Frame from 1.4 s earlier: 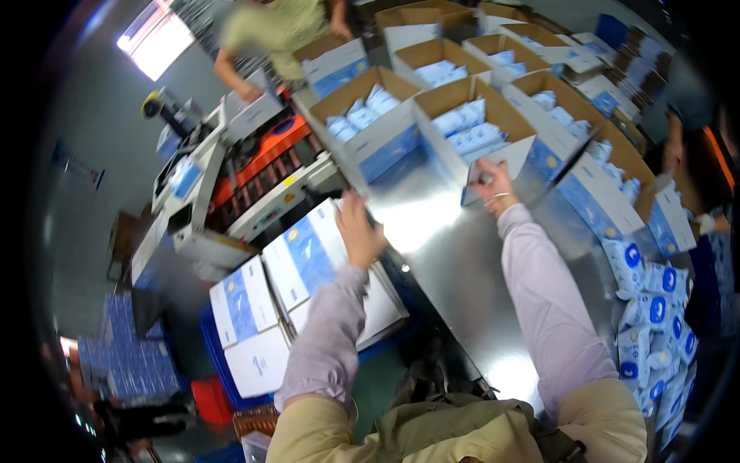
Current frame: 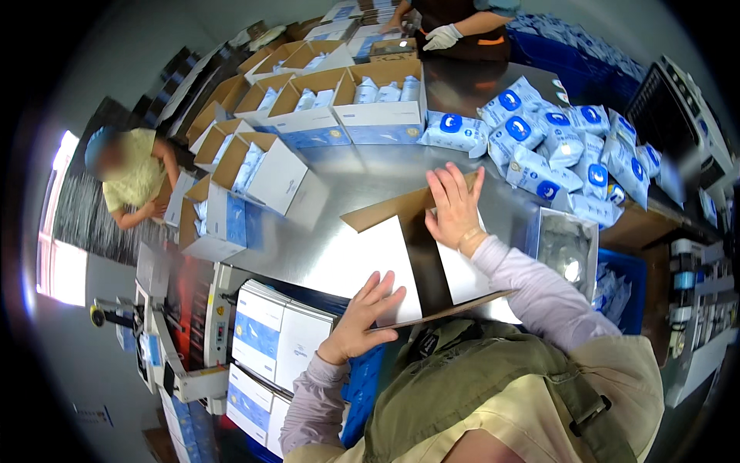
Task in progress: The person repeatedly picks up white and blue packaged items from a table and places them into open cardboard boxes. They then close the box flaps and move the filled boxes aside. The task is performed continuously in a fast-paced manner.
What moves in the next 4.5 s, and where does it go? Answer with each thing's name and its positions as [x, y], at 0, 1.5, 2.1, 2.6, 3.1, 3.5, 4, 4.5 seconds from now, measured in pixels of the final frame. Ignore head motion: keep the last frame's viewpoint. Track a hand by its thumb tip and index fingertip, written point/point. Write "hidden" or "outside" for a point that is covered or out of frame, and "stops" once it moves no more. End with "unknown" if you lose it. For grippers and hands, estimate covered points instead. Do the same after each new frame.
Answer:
white and blue cardboard box: [422, 255] [410, 234] [384, 238] [408, 223] [417, 237] [387, 241] [353, 232] [353, 232]
blue and white wipes pack: [541, 177] [543, 170] [432, 184] [386, 224] [398, 228] [354, 221] stops
blue and white wipes pack: [456, 132] [456, 132] [456, 132] [456, 132] [456, 132] [456, 132] [439, 186] [445, 237]
blue and white wipes pack: hidden hidden [504, 136] [504, 136] [504, 136] [504, 136] [504, 136] [463, 149]
left hand: [398, 332]/[397, 286] [473, 267]/[460, 270] [484, 260]/[476, 262] [486, 252]/[483, 254] [489, 248]/[484, 250] [460, 241]/[453, 244] [466, 204]/[436, 180] [456, 233]/[428, 228]
right hand: [434, 212]/[433, 175] [539, 186]/[536, 159] [439, 182]/[430, 168] [377, 241]/[395, 223] [401, 247]/[417, 233] [370, 231]/[364, 210] [462, 204]/[460, 179] [465, 170]/[448, 146]

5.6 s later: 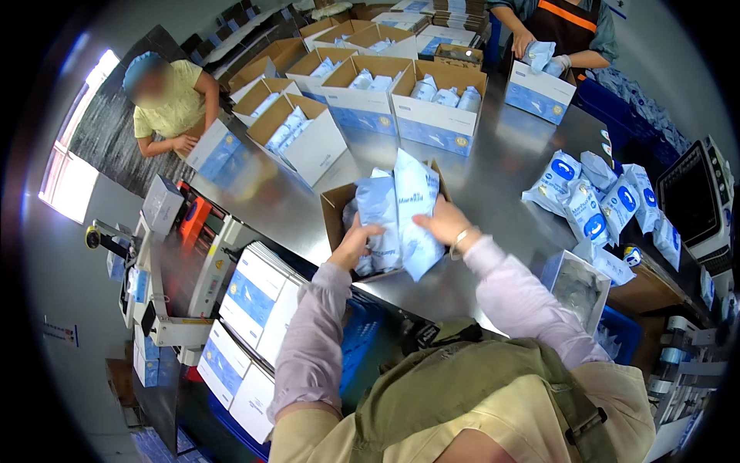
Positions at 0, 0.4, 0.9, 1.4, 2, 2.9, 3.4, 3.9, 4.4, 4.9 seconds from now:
white and blue cardboard box: [382, 220] [382, 220] [382, 220] [382, 220] [483, 263] [308, 161] stops
stack of flattened cartons: [237, 380] [237, 380] [237, 380] [237, 380] [237, 380] [237, 380] [257, 381] [264, 372] [274, 387] [270, 392]
blue and white wipes pack: [377, 222] [412, 222] [446, 236] [492, 255] [492, 255] hidden hidden hidden hidden hidden
blue and white wipes pack: [417, 214] [459, 222] [480, 253] [519, 265] [519, 265] hidden hidden hidden hidden hidden
small clear plastic piece: hidden hidden [560, 306] [571, 278] hidden hidden hidden hidden hidden hidden
left hand: [381, 228]/[377, 216] [441, 254]/[433, 211] [478, 281]/[469, 234] [524, 275]/[521, 251] [376, 275]/[369, 258] [311, 439]/[314, 441] [270, 436]/[274, 433] [274, 416]/[281, 413] [269, 421]/[276, 419] [263, 417]/[270, 415]
right hand: [414, 222]/[435, 202] [478, 255]/[476, 250] [559, 311]/[562, 305] [579, 280]/[575, 272] [546, 271]/[555, 255] [315, 201]/[315, 207] [337, 369]/[339, 370] [357, 367]/[354, 370] [350, 372]/[348, 374] [338, 378]/[337, 379]

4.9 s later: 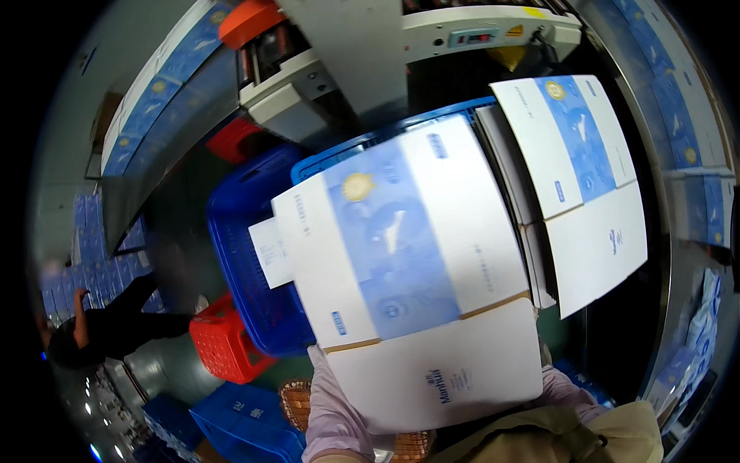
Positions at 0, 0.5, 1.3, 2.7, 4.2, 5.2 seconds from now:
white and blue cardboard box: hidden hidden hidden hidden [701, 262] [713, 219]
stack of flattened cartons: [407, 278] [385, 276] [536, 183] [653, 159] stops
blue and white wipes pack: hidden hidden hidden hidden [704, 312] [701, 204]
left hand: [328, 298]/[337, 295] [316, 320]/[325, 315] [429, 345]/[430, 330] unknown
right hand: [507, 311]/[498, 308] [492, 321]/[484, 314] [656, 275]/[643, 265] unknown

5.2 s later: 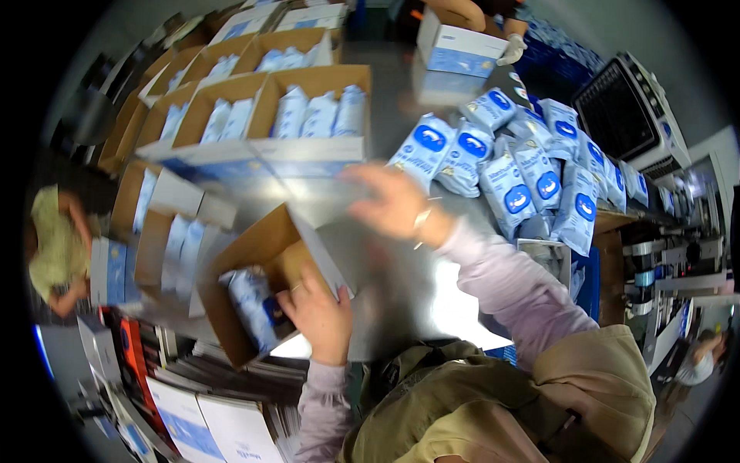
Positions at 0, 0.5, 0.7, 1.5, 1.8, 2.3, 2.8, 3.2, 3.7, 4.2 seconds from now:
white and blue cardboard box: [274, 284] [285, 301] stops
blue and white wipes pack: [421, 150] [417, 152] [399, 234] [279, 307] [307, 325] [295, 313] [301, 290] [381, 279] [421, 292] [439, 298]
blue and white wipes pack: hidden [487, 194] [461, 221] [308, 293] [293, 287] [329, 294] [467, 291] stops
small clear plastic piece: hidden hidden hidden hidden hidden hidden hidden [519, 283] [553, 289] [459, 296]
left hand: [346, 288]/[321, 279] [421, 194]/[391, 158] [415, 266]/[390, 243] [291, 319]/[292, 300] [304, 317]/[289, 303] [325, 325]/[294, 286] [334, 292]/[309, 276] [422, 275]/[397, 255] [436, 280]/[432, 257] [451, 284]/[448, 276]
right hand: [363, 221]/[352, 187] [493, 202]/[504, 166] [479, 215]/[482, 188] [309, 314]/[310, 258] [318, 308]/[308, 272] [303, 283]/[315, 262] [393, 312]/[380, 303] [523, 296]/[519, 281] [556, 284]/[554, 283] [483, 297]/[475, 280]

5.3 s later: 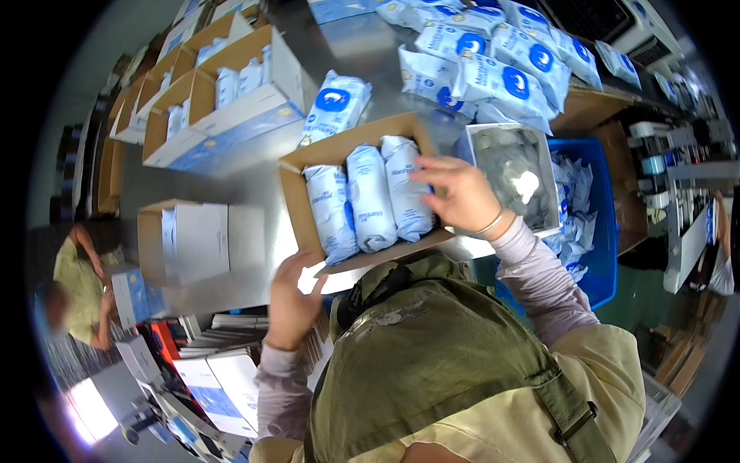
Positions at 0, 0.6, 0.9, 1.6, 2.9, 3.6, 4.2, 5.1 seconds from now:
white and blue cardboard box: [364, 194] [236, 218] [169, 238] [152, 235] stops
white and blue cardboard box: [220, 391] [219, 400] [163, 420] [275, 211] [278, 225] [252, 248] [233, 249] [233, 249]
blue and white wipes pack: [335, 110] [335, 110] [335, 110] [335, 110] [328, 118] [257, 261] [229, 277] [229, 277]
blue and white wipes pack: hidden hidden hidden hidden hidden hidden [392, 53] [343, 204]
blue and white wipes pack: hidden hidden hidden hidden hidden hidden [452, 86] [390, 184]
left hand: [319, 279]/[305, 260] [274, 390]/[248, 384] outside [204, 270]/[210, 260] [355, 250]/[345, 264] [341, 232]/[339, 230] [394, 110]/[397, 74] [350, 204]/[337, 197]
right hand: [435, 190]/[423, 173] [277, 230]/[275, 215] [176, 217]/[189, 204] [345, 128]/[337, 94] [347, 118]/[316, 108] [258, 258]/[268, 251] [469, 103]/[461, 58] [374, 196]/[377, 161]

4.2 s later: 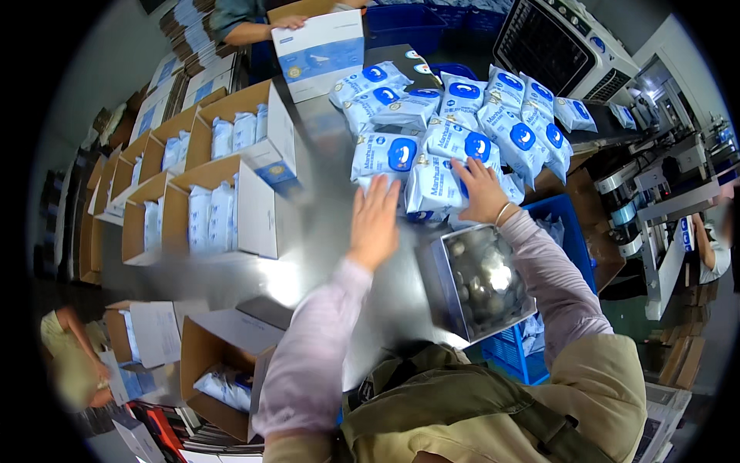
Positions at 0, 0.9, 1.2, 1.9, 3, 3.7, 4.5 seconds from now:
blue and white wipes pack: [385, 157] [343, 331] [165, 396] [249, 380] [376, 334] [381, 351] [381, 351]
blue and white wipes pack: [445, 183] [387, 299] [199, 386] [280, 312] [414, 315] stops
left hand: [390, 225]/[392, 185] [351, 331]/[335, 318] [205, 404]/[189, 377] [282, 377]/[229, 367] [359, 296]/[352, 279] [348, 382]/[336, 361] outside
right hand: [466, 206]/[458, 158] [377, 326]/[375, 285] [251, 443]/[203, 431] [306, 372]/[306, 361] [530, 280]/[530, 276] [425, 349]/[407, 322] [307, 373]/[308, 339]

